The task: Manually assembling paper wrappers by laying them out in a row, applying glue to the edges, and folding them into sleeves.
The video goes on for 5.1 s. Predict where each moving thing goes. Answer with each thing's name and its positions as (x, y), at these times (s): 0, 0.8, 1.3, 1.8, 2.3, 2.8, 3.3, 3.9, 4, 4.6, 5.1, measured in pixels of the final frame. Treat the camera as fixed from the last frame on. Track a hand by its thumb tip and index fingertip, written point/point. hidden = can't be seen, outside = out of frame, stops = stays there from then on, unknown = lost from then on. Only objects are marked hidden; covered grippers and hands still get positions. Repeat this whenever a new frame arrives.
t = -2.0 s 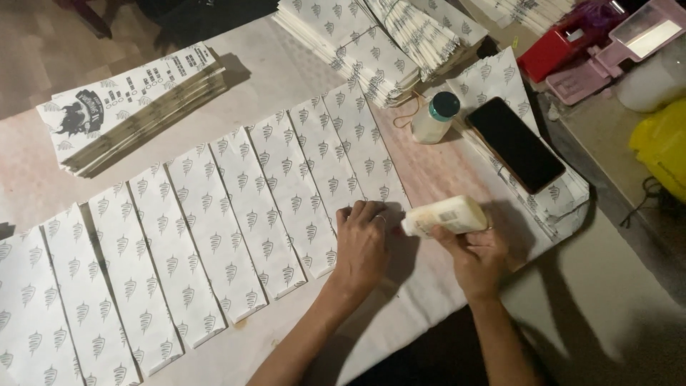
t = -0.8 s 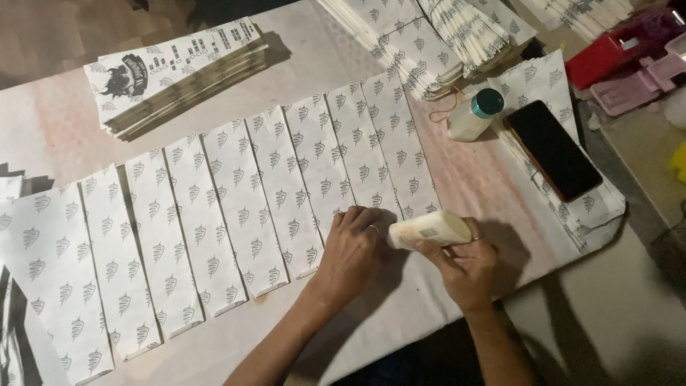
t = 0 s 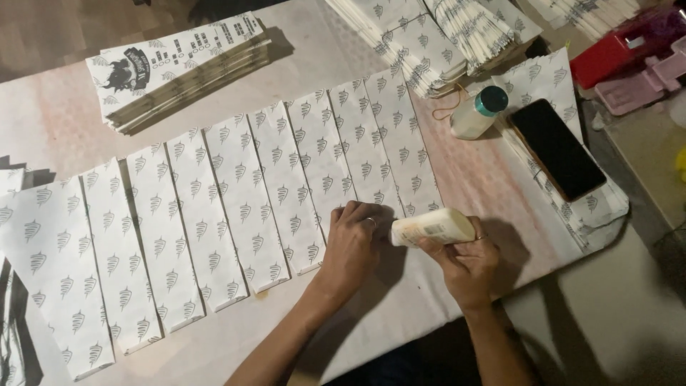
white glue bottle with red nozzle: (433, 228) (424, 231) (406, 237) (394, 239) (428, 231) (351, 247) (383, 240) (392, 236) (392, 238) (296, 268) (323, 259)
left hand: (379, 232)/(380, 229) (347, 243)/(351, 240) (353, 245)/(348, 241) (346, 246)/(349, 243) (314, 240)/(310, 252) (316, 266)/(312, 253) (306, 251)/(310, 251) (291, 256)/(301, 260) (266, 254)/(278, 256) (257, 287)/(259, 287) (257, 278)/(263, 283)
right hand: (418, 240)/(441, 227) (416, 246)/(436, 225) (399, 250)/(417, 231) (385, 256)/(401, 233) (425, 242)/(442, 229) (345, 264)/(357, 239) (378, 255)/(396, 233) (385, 252)/(402, 235) (390, 251)/(406, 235) (293, 285)/(305, 267) (317, 276)/(328, 251)

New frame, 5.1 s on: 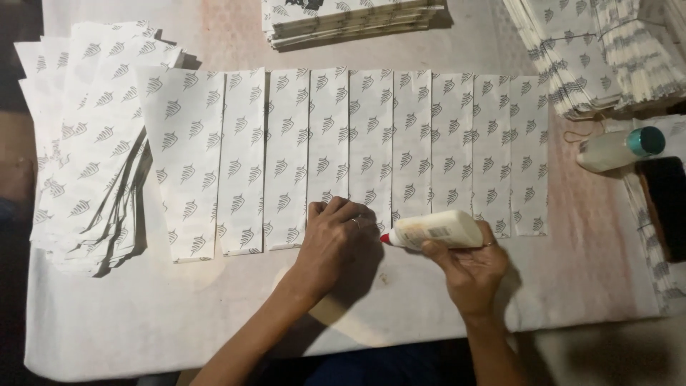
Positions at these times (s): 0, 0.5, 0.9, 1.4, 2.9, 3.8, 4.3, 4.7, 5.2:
white glue bottle with red nozzle: (436, 232) (442, 232) (439, 228) (457, 228) (365, 226) (335, 223) (363, 217) (321, 223) (357, 209)
left hand: (366, 229)/(372, 235) (367, 229)/(375, 230) (328, 228)/(338, 228) (345, 248)/(357, 238) (310, 237)/(322, 231) (279, 245)/(280, 235) (280, 230)/(288, 232) (267, 233)/(284, 227) (238, 220)/(248, 217)
right hand: (426, 246)/(444, 226) (430, 246)/(450, 234) (429, 240)/(449, 226) (448, 238)/(471, 222) (357, 239)/(376, 228) (324, 239)/(340, 222) (357, 232)/(374, 215) (313, 239)/(332, 221) (351, 220)/(373, 197)

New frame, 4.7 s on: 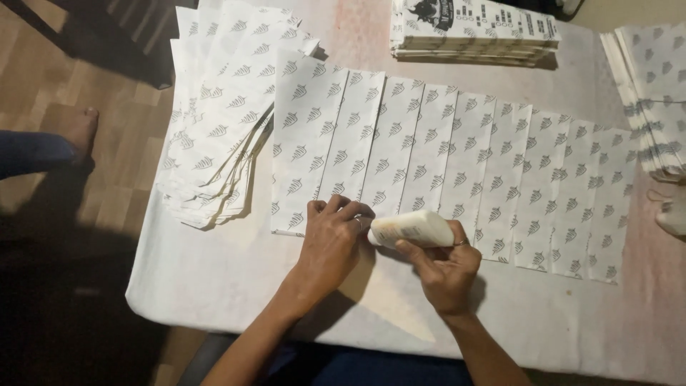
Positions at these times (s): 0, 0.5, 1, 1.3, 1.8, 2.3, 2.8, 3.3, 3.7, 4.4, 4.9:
white glue bottle with red nozzle: (411, 231) (447, 224) (402, 219) (398, 221) (378, 219) (378, 219) (408, 223) (332, 214) (339, 214) (343, 217) (531, 247)
left hand: (352, 229)/(370, 226) (329, 211)/(341, 210) (330, 214)/(327, 220) (322, 221)/(328, 225) (334, 239)/(326, 221) (315, 216)/(329, 224) (304, 218)/(309, 213) (278, 239)/(278, 222) (285, 236)/(282, 216) (266, 222)/(279, 219) (289, 212)/(298, 202)
right hand: (401, 244)/(421, 230) (440, 234)/(465, 216) (396, 233)/(417, 214) (394, 236)/(412, 219) (371, 233)/(389, 217) (371, 235)/(389, 216) (403, 233)/(423, 219) (324, 230)/(342, 210) (331, 231)/(349, 210) (335, 233)/(354, 212) (545, 249)/(541, 237)

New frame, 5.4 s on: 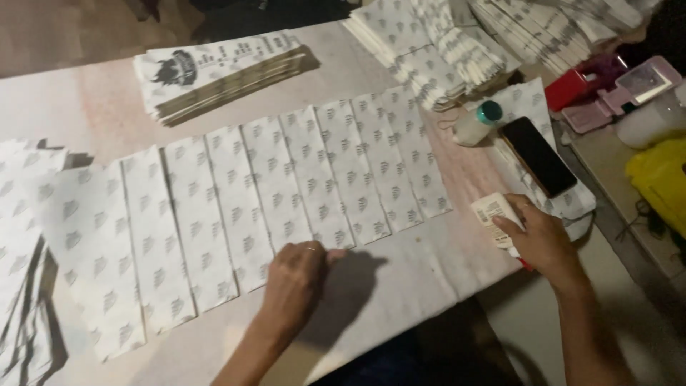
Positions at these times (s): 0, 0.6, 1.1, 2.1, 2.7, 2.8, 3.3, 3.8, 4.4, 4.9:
white glue bottle with red nozzle: (498, 223) (512, 209) stops
white printed paper wrapper: (419, 152) (409, 134) (406, 137) (409, 137) (412, 135) (413, 135) (410, 143) stops
white printed paper wrapper: (387, 163) (387, 163) (387, 163) (387, 163) (387, 163) (387, 163) (387, 163) (374, 151) (375, 150) (381, 150)
left hand: (340, 255)/(317, 269) (433, 207)/(435, 207) (424, 212)/(427, 212) (419, 213)/(421, 199) (425, 211)/(426, 194) (424, 212)/(425, 195) (396, 219)/(408, 215) (398, 227)/(395, 227) (394, 219)/(390, 221) (403, 218)/(398, 220)
right hand: (497, 221)/(504, 200) (458, 204)/(447, 193) (454, 204)/(453, 202) (455, 194)/(461, 186) (453, 189)/(458, 183) (451, 198)/(459, 185) (438, 212)/(439, 204) (416, 219)/(414, 214) (412, 211)/(418, 211) (411, 212)/(415, 198)

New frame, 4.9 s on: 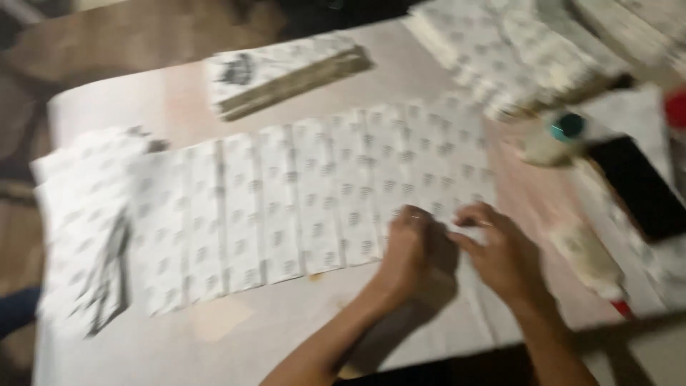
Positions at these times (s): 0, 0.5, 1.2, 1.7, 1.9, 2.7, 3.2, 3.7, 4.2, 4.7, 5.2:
white printed paper wrapper: (391, 169) (391, 169) (391, 169) (391, 169) (391, 169) (392, 184) (390, 181) (382, 177) (396, 177) stops
left hand: (442, 239)/(435, 241) (445, 221)/(443, 225) (400, 291)/(410, 249) (399, 252)/(397, 255) (398, 248)/(402, 247) (394, 253)/(402, 241) (389, 257)/(389, 248) (389, 268)/(387, 273) (395, 247)/(391, 248) (394, 244)/(396, 245) (404, 252)/(406, 245)
right hand: (452, 235)/(459, 220) (458, 229)/(457, 216) (415, 256)/(412, 242) (413, 260)/(403, 250) (423, 263)/(410, 250) (409, 253)/(405, 251) (413, 253)/(411, 245) (412, 255)/(410, 248) (417, 250)/(422, 249) (414, 253)/(416, 233) (421, 251)/(414, 237)

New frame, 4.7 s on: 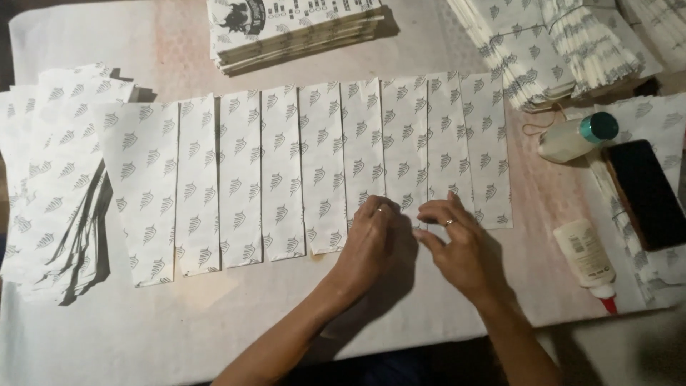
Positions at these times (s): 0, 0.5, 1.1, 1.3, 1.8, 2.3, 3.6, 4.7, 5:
left hand: (397, 227)/(398, 229) (408, 237)/(410, 230) (336, 233)/(346, 226) (337, 246)/(346, 240) (356, 256)/(353, 241) (361, 256)/(351, 248) (346, 233)/(347, 226) (343, 236)/(334, 222) (334, 237)/(336, 229)
right hand: (416, 239)/(422, 219) (423, 237)/(419, 223) (424, 227)/(420, 217) (365, 249)/(358, 234) (371, 249)/(366, 233) (372, 248)/(367, 232) (377, 231)/(378, 235) (369, 235)/(368, 227) (372, 236)/(370, 226)

